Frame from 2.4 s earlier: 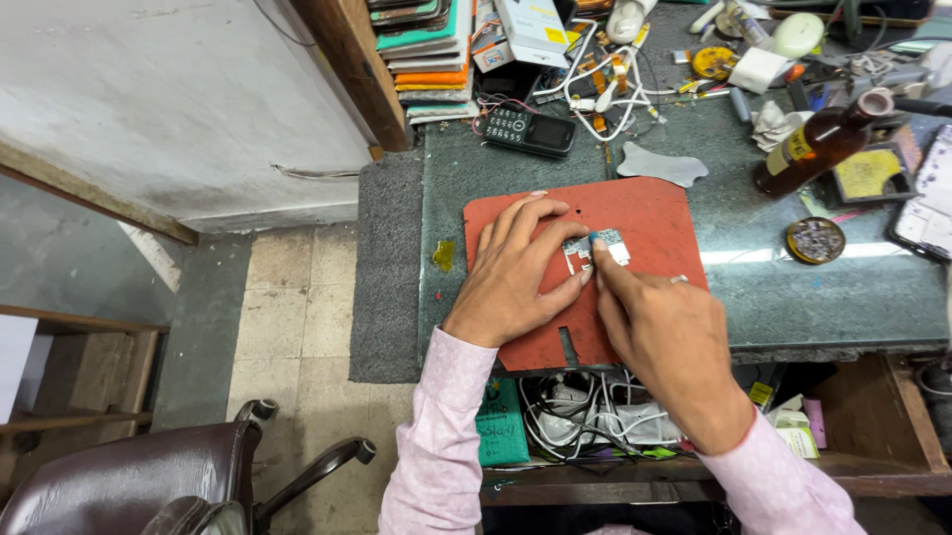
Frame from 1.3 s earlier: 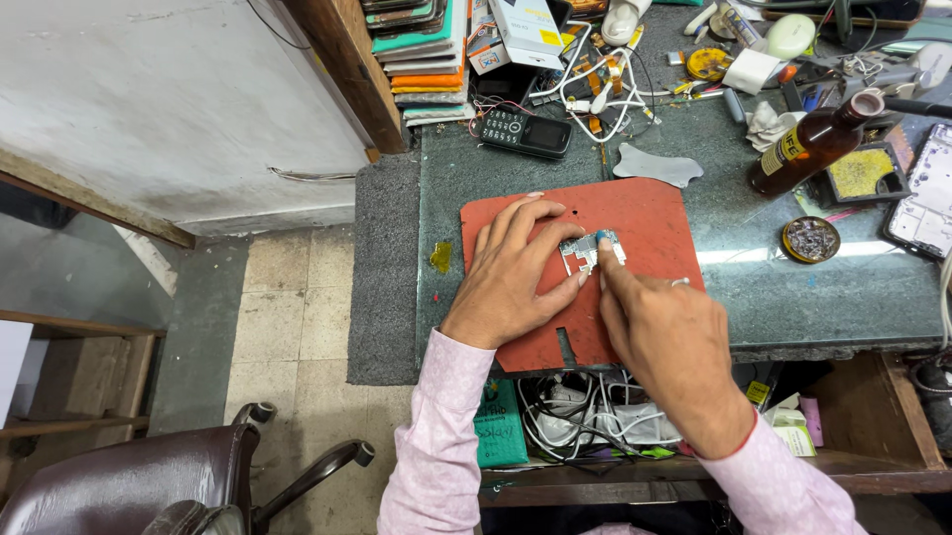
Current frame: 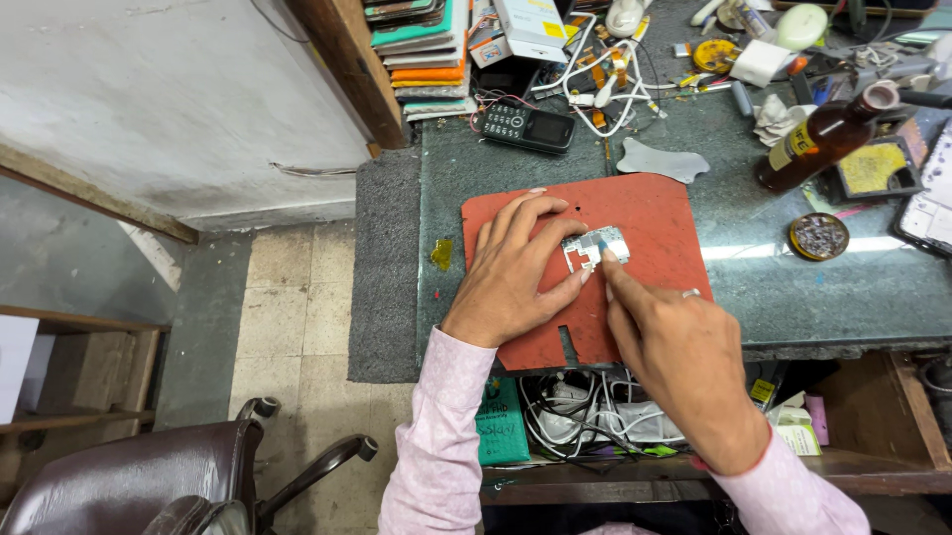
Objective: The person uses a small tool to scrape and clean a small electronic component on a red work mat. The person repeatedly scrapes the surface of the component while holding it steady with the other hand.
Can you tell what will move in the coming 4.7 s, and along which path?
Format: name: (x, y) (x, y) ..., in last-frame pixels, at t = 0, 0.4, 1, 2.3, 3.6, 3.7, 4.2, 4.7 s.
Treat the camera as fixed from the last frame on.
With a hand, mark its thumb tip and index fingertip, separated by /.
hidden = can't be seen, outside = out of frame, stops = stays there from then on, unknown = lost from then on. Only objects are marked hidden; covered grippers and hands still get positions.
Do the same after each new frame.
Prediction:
right hand: (614, 300)/(605, 259) (614, 296)/(606, 257) (610, 280)/(604, 240) (614, 295)/(607, 251) (605, 302)/(604, 256) (606, 294)/(603, 252) (614, 283)/(609, 242) (612, 289)/(605, 247)

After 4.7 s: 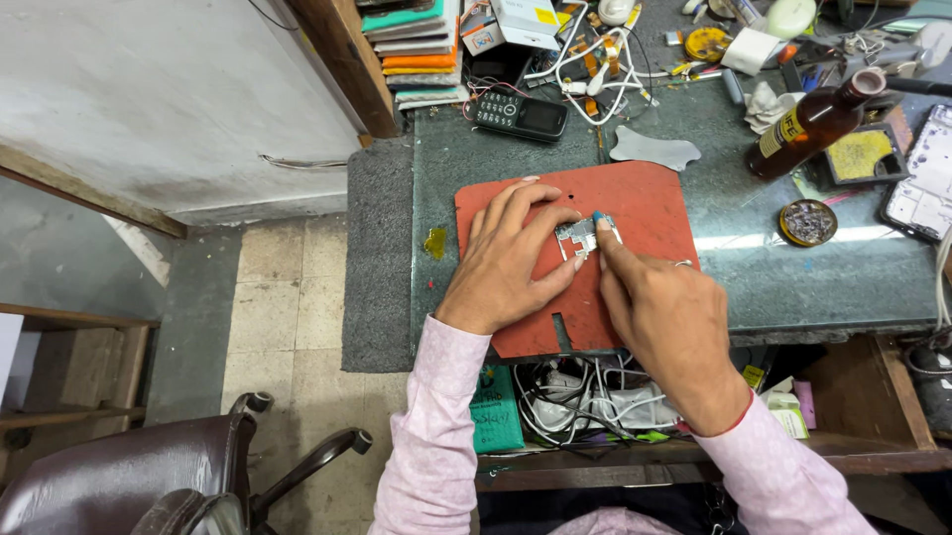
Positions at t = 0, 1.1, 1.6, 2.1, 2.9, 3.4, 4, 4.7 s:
right hand: (608, 274)/(601, 232) (602, 266)/(603, 223) (592, 263)/(612, 222) (595, 275)/(609, 228) (603, 262)/(594, 223) (595, 269)/(589, 234) (595, 270)/(586, 232) (598, 259)/(593, 212)

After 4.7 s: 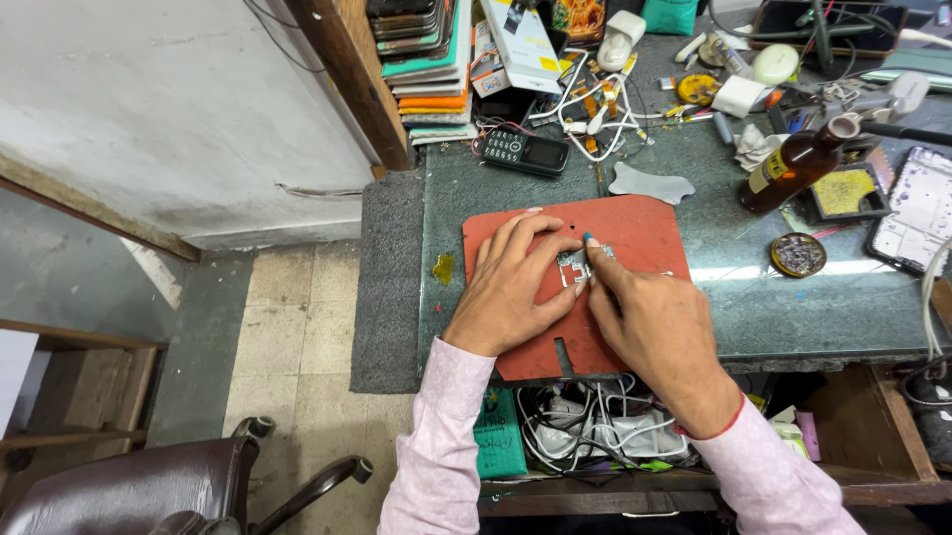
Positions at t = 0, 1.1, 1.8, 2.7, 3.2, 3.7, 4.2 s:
blue and green cleaning brush: (588, 238) (589, 254) (586, 258) (585, 262) (583, 266) (583, 256) (583, 252)
right hand: (598, 288)/(592, 245) (600, 302)/(593, 265) (594, 309)/(592, 267) (594, 309)/(590, 273) (595, 316)/(590, 278) (592, 306)/(584, 268) (592, 302)/(586, 264)

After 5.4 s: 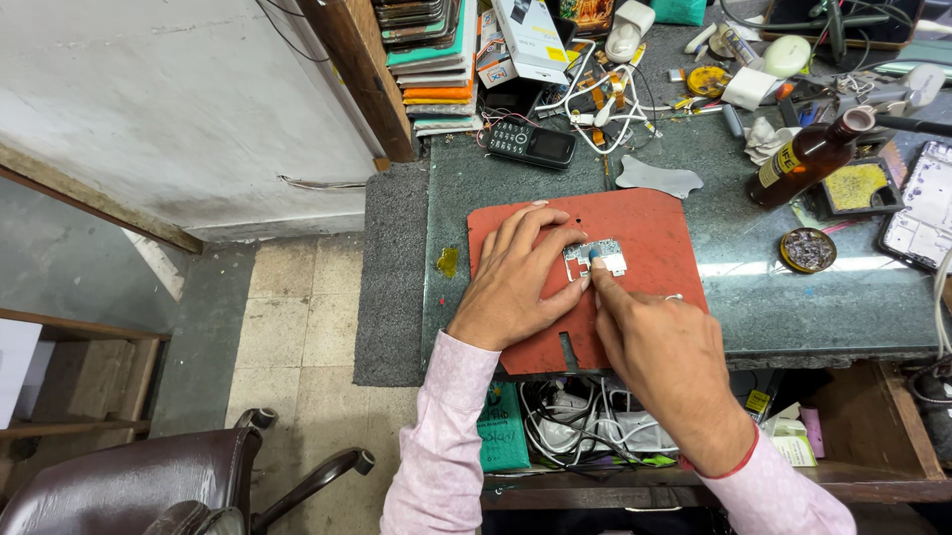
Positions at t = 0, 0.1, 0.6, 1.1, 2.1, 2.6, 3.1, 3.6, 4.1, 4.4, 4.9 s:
blue and green cleaning brush: (595, 256) (592, 249) (592, 248) (595, 255) (595, 246) (597, 247) (596, 239) (595, 262) (612, 242) (593, 263) (590, 258)
left hand: (584, 285)/(578, 240) (582, 286)/(578, 240) (583, 286)/(579, 239) (582, 285)/(578, 239) (582, 285)/(578, 239) (578, 287)/(577, 242) (684, 372)/(689, 325) (838, 491)/(836, 417) (765, 417)/(754, 369) (564, 225)/(558, 210) (579, 285)/(562, 245)
right hand: (601, 308)/(595, 266) (601, 300)/(594, 257) (600, 299)/(597, 262) (602, 306)/(598, 270) (599, 291)/(597, 255) (604, 295)/(601, 255) (609, 298)/(600, 257) (604, 310)/(594, 268) (617, 291)/(606, 251) (610, 318)/(595, 280) (604, 307)/(592, 265)

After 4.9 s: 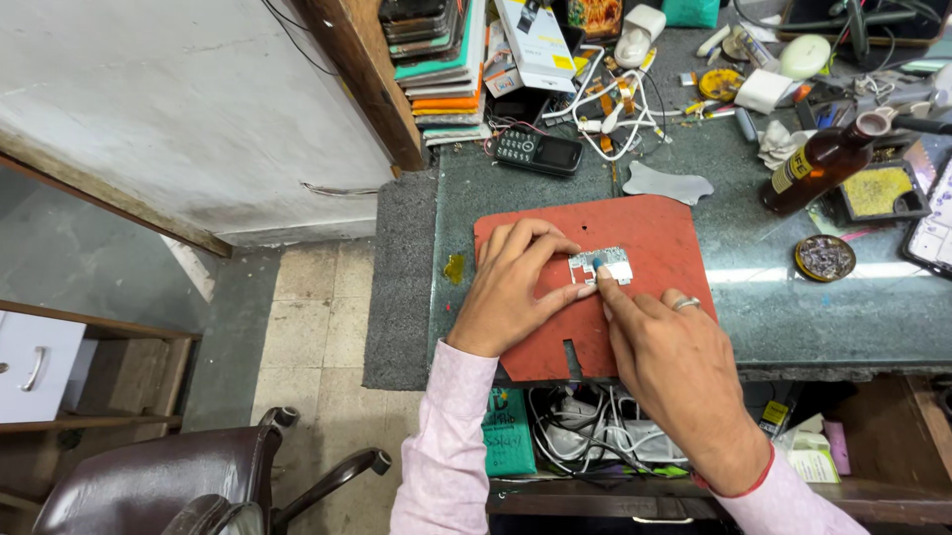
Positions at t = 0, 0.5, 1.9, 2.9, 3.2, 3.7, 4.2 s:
blue and green cleaning brush: (598, 265) (621, 272) (628, 256) (628, 258) (641, 250) (625, 254) (620, 254)
right hand: (612, 314)/(600, 272) (651, 295)/(636, 267) (661, 267)/(622, 256) (661, 274)/(600, 264) (678, 269)/(615, 257) (661, 270)/(605, 261) (649, 274)/(590, 255)

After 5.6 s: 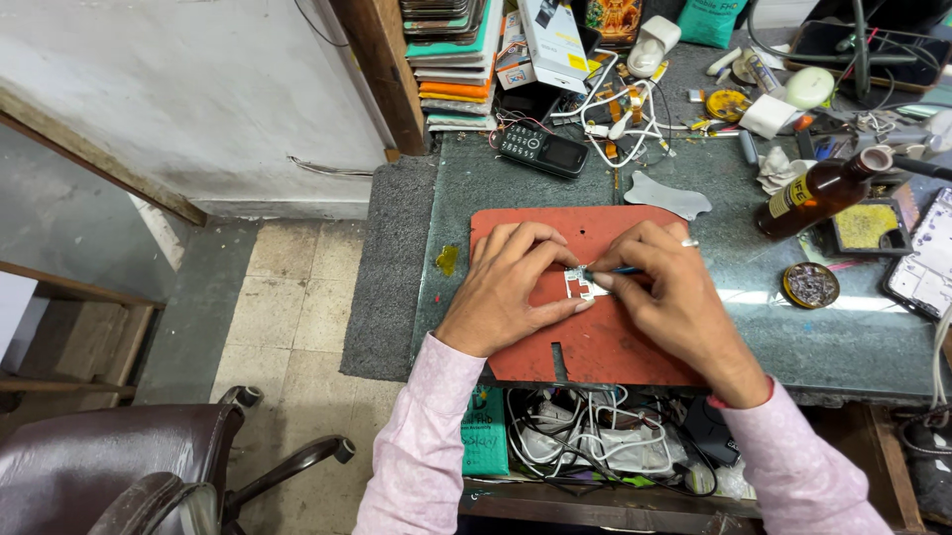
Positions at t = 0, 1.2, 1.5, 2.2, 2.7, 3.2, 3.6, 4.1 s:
blue and green cleaning brush: (625, 270) (623, 275) (642, 272) (644, 273) (639, 278) (626, 278) stops

